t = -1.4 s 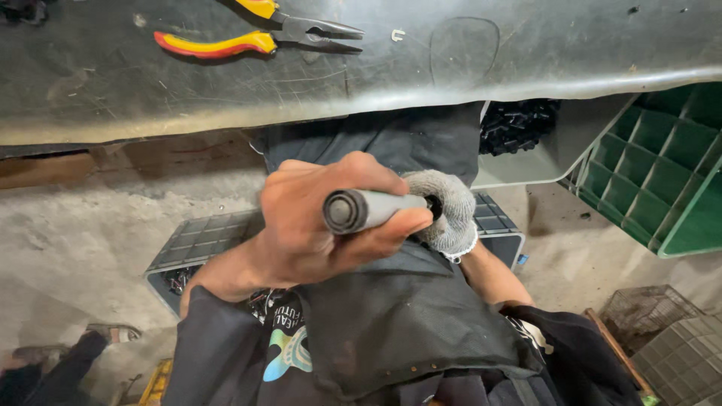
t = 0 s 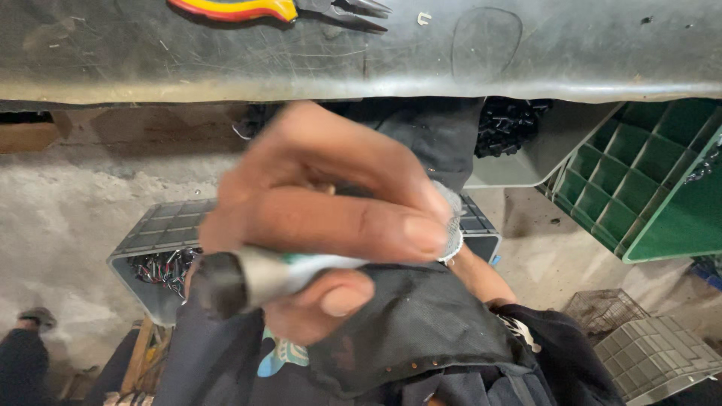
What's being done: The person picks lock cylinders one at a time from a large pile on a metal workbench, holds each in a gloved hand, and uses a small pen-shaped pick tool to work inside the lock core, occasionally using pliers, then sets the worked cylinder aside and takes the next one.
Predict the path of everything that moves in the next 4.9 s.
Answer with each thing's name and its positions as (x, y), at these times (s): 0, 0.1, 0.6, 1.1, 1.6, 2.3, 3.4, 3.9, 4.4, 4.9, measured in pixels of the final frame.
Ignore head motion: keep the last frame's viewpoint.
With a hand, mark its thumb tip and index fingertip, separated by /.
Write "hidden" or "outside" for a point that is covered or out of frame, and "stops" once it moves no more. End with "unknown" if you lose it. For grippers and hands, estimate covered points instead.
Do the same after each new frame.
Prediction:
gray pen-shaped pick tool: (288, 274) (299, 283) (360, 224) (364, 208) (356, 210) hidden (181, 172) (174, 181) (240, 153) (298, 128)
black lock cylinder: hidden hidden hidden hidden hidden hidden (388, 63) (485, 83) (560, 98) (620, 110)
left hand: (364, 270)/(423, 200) (432, 257)/(454, 191) (363, 255)/(399, 239) (368, 249)/(387, 238) (345, 252)/(378, 243) (429, 173)/(408, 205) (113, 195)/(206, 186) (138, 160)/(193, 185) (193, 145)/(224, 174) (329, 127)/(315, 151)
right hand: (397, 210)/(401, 203) (405, 217)/(400, 211) (467, 210)/(428, 234) (471, 193)/(408, 234) (440, 175)/(398, 226) (378, 201)/(385, 203) (390, 90)/(354, 8) unknown

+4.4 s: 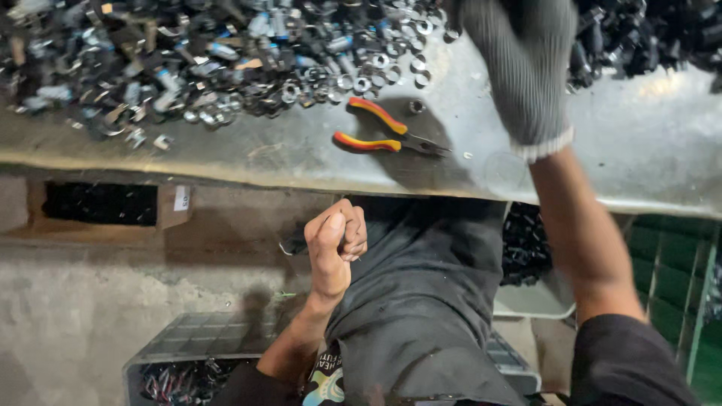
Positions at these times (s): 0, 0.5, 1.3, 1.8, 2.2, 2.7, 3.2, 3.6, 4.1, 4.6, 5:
gray pen-shaped pick tool: (363, 224) (397, 215) (422, 278) (444, 284) (443, 235) (478, 218) (456, 212) (467, 179) (465, 209) (487, 227) (476, 221)
black lock cylinder: (566, 202) (607, 215) hidden hidden hidden hidden hidden hidden hidden hidden hidden
black lock cylinder with blue core: (514, 117) (514, 117) (514, 117) (518, 124) (565, 191) (544, 205) (525, 193) (547, 191) (523, 193) (519, 198) (524, 206)
pair of black-headed keys on a ring: (497, 88) (497, 88) (497, 88) (497, 91) (527, 179) (502, 196) (481, 210) (493, 158) (498, 150) stops
left hand: (339, 215)/(345, 240) (418, 214)/(403, 232) (449, 275)/(429, 277) (470, 283)/(451, 281) (479, 230)/(479, 209) (511, 221)/(506, 201) (484, 209)/(471, 214) (490, 172)/(489, 152) (439, 200)/(454, 194) (478, 236)/(491, 210) (466, 236)/(481, 206)
right hand: (471, 21)/(488, 4) (578, 216)/(620, 200) (603, 254)/(640, 248) (511, 141)/(546, 114) (566, 201)/(574, 175) (565, 214)/(536, 181) (560, 198)/(536, 176) (578, 199)/(563, 176) (552, 196)/(537, 185) (546, 200)/(520, 183) (541, 213)/(520, 192)

